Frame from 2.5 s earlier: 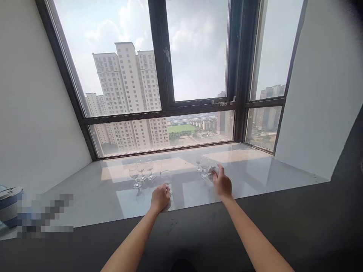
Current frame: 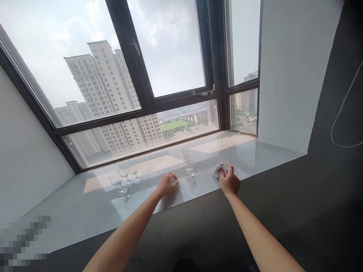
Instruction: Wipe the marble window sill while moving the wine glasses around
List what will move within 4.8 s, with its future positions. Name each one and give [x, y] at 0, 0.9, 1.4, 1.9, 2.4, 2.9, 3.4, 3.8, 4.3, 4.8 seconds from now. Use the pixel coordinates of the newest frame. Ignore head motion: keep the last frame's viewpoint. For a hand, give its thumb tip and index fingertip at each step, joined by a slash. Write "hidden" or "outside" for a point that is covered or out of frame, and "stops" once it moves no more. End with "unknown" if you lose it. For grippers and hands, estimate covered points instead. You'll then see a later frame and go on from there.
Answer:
gray cleaning cloth: [220, 170] [218, 170] [218, 170] [211, 170] [150, 172] [145, 175] stops
clear wine glass: [118, 184] [122, 182] [152, 181] [157, 182] [154, 182] [153, 184] [153, 183] [154, 184] [153, 184] [148, 181]
left hand: [177, 181]/[177, 181] [128, 186]/[126, 192] [156, 187]/[156, 193] [155, 188]/[155, 191] [155, 188]/[156, 192] [154, 191]/[156, 193] [155, 189]/[156, 194] [155, 190]/[156, 194] [153, 191]/[157, 189] [151, 185]/[153, 191]
right hand: [222, 169]/[226, 165] [222, 169]/[227, 164] [221, 169]/[227, 165] [209, 169]/[216, 165] [153, 171]/[152, 162] [149, 180]/[144, 168] [147, 175]/[147, 164] [142, 169]/[149, 162] [142, 175]/[140, 164] [145, 175]/[144, 157]

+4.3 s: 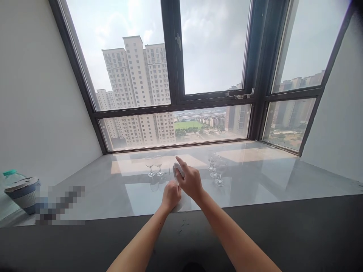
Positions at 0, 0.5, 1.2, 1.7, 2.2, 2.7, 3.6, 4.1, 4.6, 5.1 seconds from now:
gray cleaning cloth: [178, 169] [191, 169] [206, 182] [248, 177] [251, 176] [253, 176] [251, 177] [252, 178] [254, 178] [195, 170]
clear wine glass: [178, 179] [174, 176] [168, 175] [171, 174] [200, 165] [202, 163] stops
clear wine glass: [159, 165] [159, 165] [159, 165] [159, 165] [159, 165] [159, 165] [161, 166] [179, 176] [187, 180] [188, 181]
left hand: [178, 186]/[182, 185] [178, 180]/[178, 186] [171, 177]/[173, 182] [177, 179]/[174, 186] [204, 171]/[201, 176] [192, 172]/[191, 170] [164, 169]/[163, 171] [182, 182]/[182, 189] [185, 184]/[184, 188] [185, 184]/[185, 188]
right hand: [178, 169]/[176, 157] [190, 170]/[194, 152] [206, 177]/[209, 171] [249, 175]/[256, 171] [252, 175]/[254, 172] [252, 176]/[256, 173] [251, 176]/[256, 174] [252, 176]/[256, 174] [253, 176]/[258, 174] [195, 170]/[194, 162]

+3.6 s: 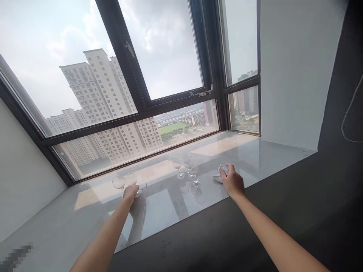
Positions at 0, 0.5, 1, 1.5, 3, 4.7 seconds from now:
gray cleaning cloth: [223, 171] [224, 171] [225, 171] [160, 183] [156, 185] [175, 191]
clear wine glass: [134, 185] [152, 193] [161, 194] [163, 195] [160, 195] [138, 195]
left hand: [139, 187]/[138, 190] [158, 197]/[159, 206] [160, 199]/[162, 202] [160, 199]/[163, 203] [161, 200]/[162, 204] [150, 193]/[153, 203]
right hand: [222, 170]/[227, 166] [223, 170]/[226, 166] [223, 170]/[228, 166] [159, 184]/[158, 175] [156, 187]/[157, 172] [179, 197]/[180, 171]

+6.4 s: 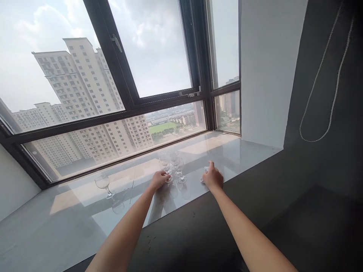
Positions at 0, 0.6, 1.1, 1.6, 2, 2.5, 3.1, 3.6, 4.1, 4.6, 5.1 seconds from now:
gray cleaning cloth: [205, 175] [206, 174] [207, 173] [207, 174] [206, 174] [205, 173] [187, 181] [134, 168] [139, 178] [150, 175] [144, 177]
clear wine glass: [105, 186] [105, 186] [104, 188] [113, 189] [139, 193] [138, 193] [139, 194] [141, 191] [144, 193] [144, 195] [144, 198]
left hand: [171, 176]/[169, 178] [145, 181]/[146, 182] [112, 191]/[106, 196] [120, 190]/[115, 198] [147, 192]/[142, 200] [146, 191]/[146, 196] [148, 191]/[144, 200] [149, 192]/[146, 201] [149, 194]/[149, 200] [148, 194]/[149, 198] [148, 193]/[149, 189]
right hand: [208, 172]/[210, 162] [208, 172]/[211, 163] [208, 171]/[210, 164] [209, 172]/[210, 164] [209, 171]/[210, 164] [204, 170]/[209, 163] [189, 184]/[190, 169] [134, 166]/[140, 154] [138, 175]/[133, 163] [122, 187]/[126, 166] [119, 199]/[126, 173]

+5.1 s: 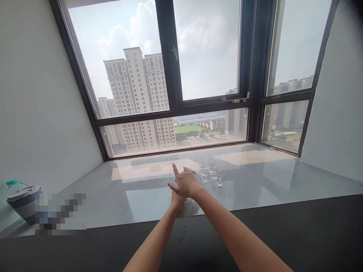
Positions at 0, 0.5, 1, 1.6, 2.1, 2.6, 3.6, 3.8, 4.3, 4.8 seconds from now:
gray cleaning cloth: [190, 172] [196, 170] [203, 168] [200, 185] [195, 209] [231, 210] [250, 186] stops
clear wine glass: [184, 190] [185, 190] [182, 185] [177, 183] [175, 183] [173, 183] [191, 182] [201, 178] [206, 176] [206, 176]
left hand: [187, 186]/[187, 183] [188, 189]/[187, 192] [188, 186]/[186, 193] [187, 182]/[184, 188] unknown
right hand: [170, 183]/[175, 164] [180, 177]/[177, 161] [212, 161]/[212, 146] [207, 179]/[207, 167] [197, 189]/[194, 171] [233, 185]/[232, 166] [245, 185]/[249, 175] stops

